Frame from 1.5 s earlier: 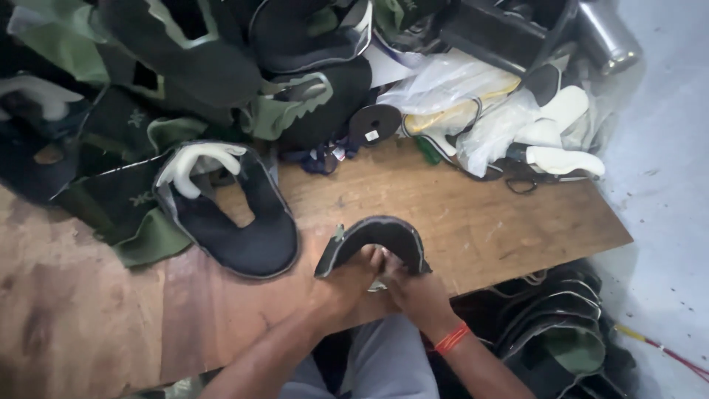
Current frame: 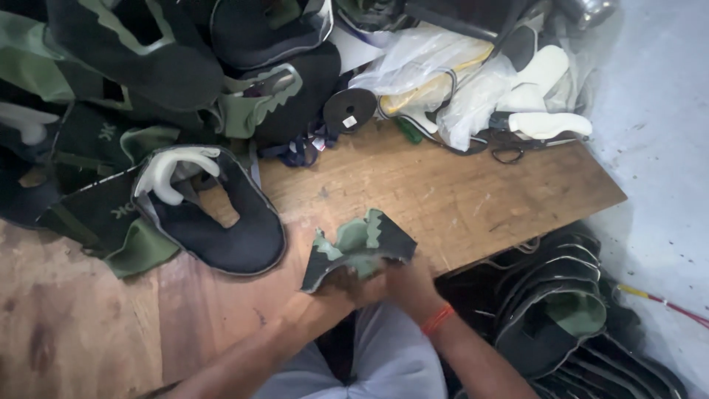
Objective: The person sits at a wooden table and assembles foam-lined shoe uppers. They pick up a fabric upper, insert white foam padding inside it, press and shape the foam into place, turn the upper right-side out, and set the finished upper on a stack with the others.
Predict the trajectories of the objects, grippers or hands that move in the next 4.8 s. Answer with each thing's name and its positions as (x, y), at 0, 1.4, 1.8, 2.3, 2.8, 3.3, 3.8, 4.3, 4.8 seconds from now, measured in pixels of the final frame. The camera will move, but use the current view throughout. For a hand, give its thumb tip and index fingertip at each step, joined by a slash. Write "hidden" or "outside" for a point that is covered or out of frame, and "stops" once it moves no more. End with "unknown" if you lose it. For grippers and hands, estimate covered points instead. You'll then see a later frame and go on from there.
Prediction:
black and green shoe upper: (358, 249) (322, 255) (329, 248) (314, 254) (320, 249) (317, 243) (325, 245) (326, 253) (324, 244)
left hand: (350, 288)/(354, 277) (321, 269)/(325, 243) (336, 255)/(340, 234) (318, 245)/(318, 225) (325, 252)/(311, 229) (320, 243)/(319, 229) (325, 245)/(327, 228) (321, 259)/(325, 230) (331, 259)/(332, 232)
right hand: (373, 264)/(369, 253) (348, 261)/(345, 245) (361, 262)/(351, 248) (352, 263)/(344, 244) (352, 262)/(352, 254) (360, 263)/(366, 260) (359, 269)/(364, 257) (346, 287)/(348, 256) (346, 303)/(344, 255)

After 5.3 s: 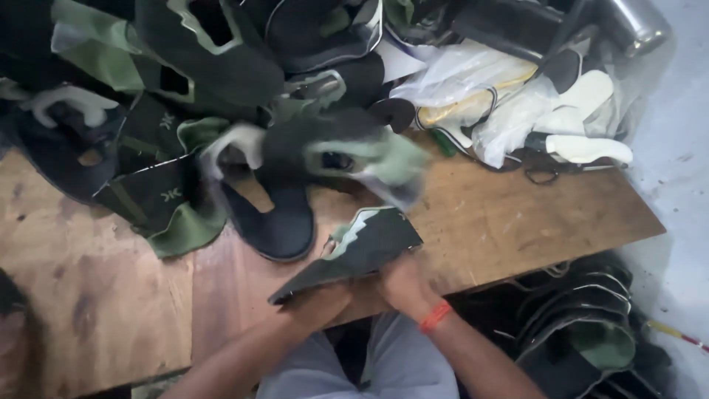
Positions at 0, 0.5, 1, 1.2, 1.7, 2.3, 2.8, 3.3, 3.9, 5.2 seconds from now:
black and green shoe upper: (354, 250) (352, 241) (350, 234) (391, 240) (399, 245) (403, 242) (400, 244) (398, 245) (407, 245) (402, 255)
left hand: (342, 263)/(343, 246) (365, 302)/(366, 278) (373, 271)/(358, 234) (382, 263)/(356, 227) (370, 262)/(368, 240) (355, 254)/(358, 250) (362, 270)/(351, 272) (366, 272)/(366, 268) (363, 288)/(370, 268) (365, 295)/(366, 283)
right hand: (378, 273)/(370, 254) (359, 280)/(355, 268) (391, 233)/(386, 224) (377, 305)/(375, 300) (386, 255)/(381, 241) (364, 254)/(378, 230) (386, 250)/(386, 229) (394, 256)/(390, 241) (404, 255)/(400, 238) (407, 268)/(397, 252)

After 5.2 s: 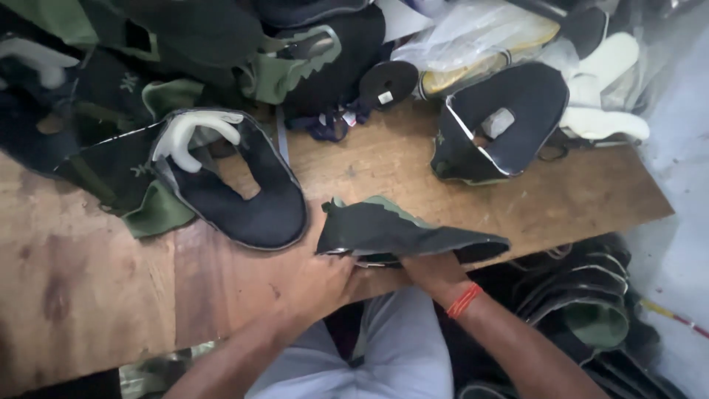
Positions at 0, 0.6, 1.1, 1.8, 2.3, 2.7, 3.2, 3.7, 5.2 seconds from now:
black and green shoe upper: (399, 235) (400, 236) (399, 239) (400, 234) (401, 251) (397, 245) (392, 251) (393, 258) (392, 266)
left hand: (359, 274)/(360, 262) (362, 258)/(363, 251) (346, 271)/(361, 252) (352, 284)/(365, 264) (352, 282)/(361, 266) (352, 287)/(359, 258) (365, 315)/(367, 289) (323, 266)/(325, 228) (399, 338)/(394, 299)
right hand: (403, 248)/(394, 231) (404, 256)/(394, 234) (395, 252)/(386, 233) (397, 264)/(388, 244) (399, 291)/(387, 266) (380, 320)/(375, 257) (371, 278)/(366, 265) (357, 275)/(350, 252) (444, 294)/(430, 267)

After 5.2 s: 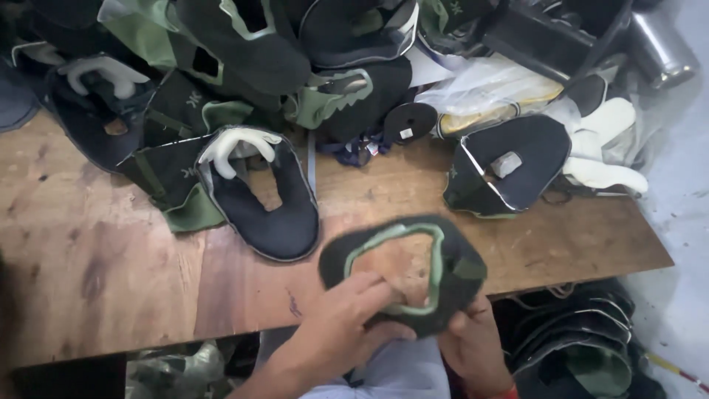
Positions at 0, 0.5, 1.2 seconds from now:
black and green shoe upper: (404, 275) (421, 284) (392, 282)
left hand: (408, 334)/(405, 298) (429, 344)/(414, 305) (347, 254)/(386, 254)
right hand: (451, 306)/(440, 281) (471, 288)/(451, 270) (422, 305)/(422, 279)

